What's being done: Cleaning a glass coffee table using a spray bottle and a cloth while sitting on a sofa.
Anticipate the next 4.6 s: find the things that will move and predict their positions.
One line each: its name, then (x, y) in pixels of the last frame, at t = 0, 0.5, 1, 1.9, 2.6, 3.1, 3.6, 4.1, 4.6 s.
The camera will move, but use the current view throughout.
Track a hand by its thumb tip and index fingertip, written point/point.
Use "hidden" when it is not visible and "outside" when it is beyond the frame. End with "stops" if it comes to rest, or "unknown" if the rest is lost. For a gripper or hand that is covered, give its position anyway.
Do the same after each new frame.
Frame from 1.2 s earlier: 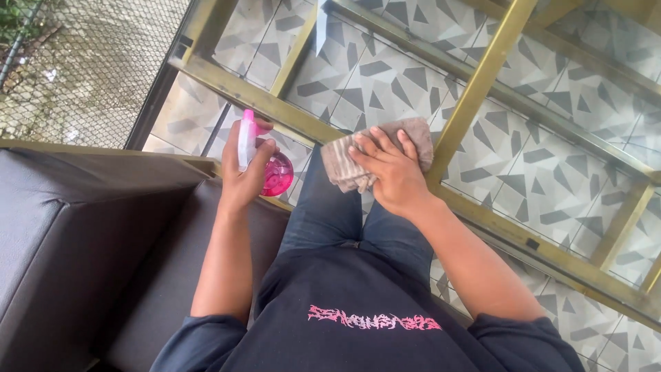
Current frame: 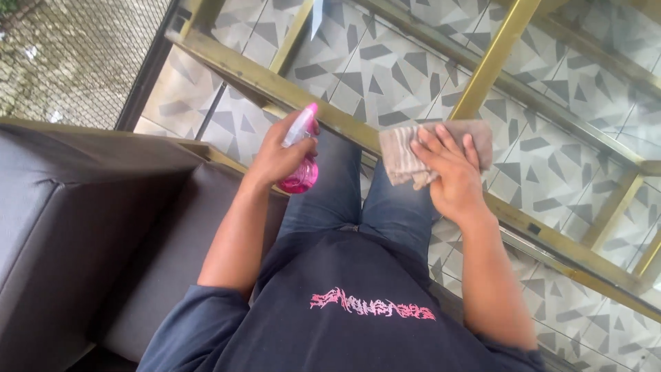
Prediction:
pink spray bottle: (301, 155) (290, 159) (275, 154) (259, 138) (279, 143) (282, 159) (309, 160) (320, 156) (320, 160)
folded brown cloth: (434, 152) (367, 106) (359, 119) (333, 75) (497, 163) (347, 53) (485, 110) (498, 150) (379, 146)
left hand: (313, 145)/(320, 132) (300, 144)/(302, 133) (283, 140)/(285, 130) (267, 121)/(261, 102) (287, 129)/(283, 107) (289, 144)/(288, 126) (317, 145)/(317, 125) (328, 141)/(329, 125) (331, 141)/(329, 124)
right hand: (439, 172)/(412, 144) (366, 127)/(341, 98) (357, 137)/(336, 119) (340, 102)/(308, 72) (491, 181)/(479, 145) (342, 80)/(318, 40) (468, 130)/(469, 92) (478, 164)/(486, 125) (376, 173)/(359, 140)

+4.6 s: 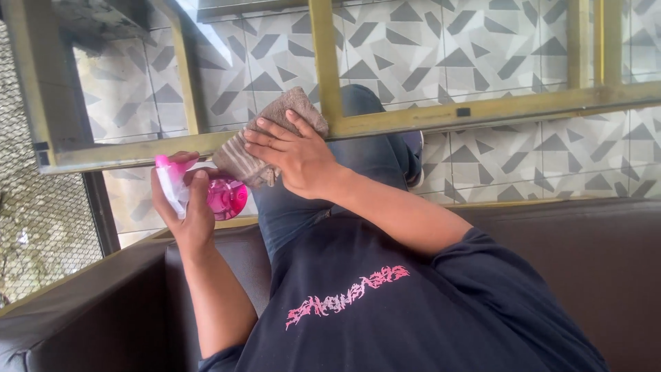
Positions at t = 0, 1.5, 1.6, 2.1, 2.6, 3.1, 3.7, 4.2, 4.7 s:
pink spray bottle: (205, 191) (241, 161) (238, 157) (249, 130) (258, 132) (257, 128) (265, 124) (323, 86) outside
folded brown cloth: (271, 136) (311, 103) (325, 96) (447, 26) (287, 75) (432, 77) outside (475, 34) (583, 82)
left hand: (201, 170)/(188, 156) (241, 139)/(226, 124) (237, 135)/(222, 119) (253, 110)/(237, 92) (268, 114)/(242, 96) (266, 118)/(247, 94) (264, 108)/(251, 87) (330, 73)/(315, 42) outside
right hand: (286, 160)/(248, 144) (322, 126)/(290, 101) (340, 117)/(303, 90) (426, 51)/(427, 7) (306, 101)/(269, 77) (439, 101)/(411, 71) (460, 10)/outside (478, 56)/(455, 21) (593, 100)/(589, 77)

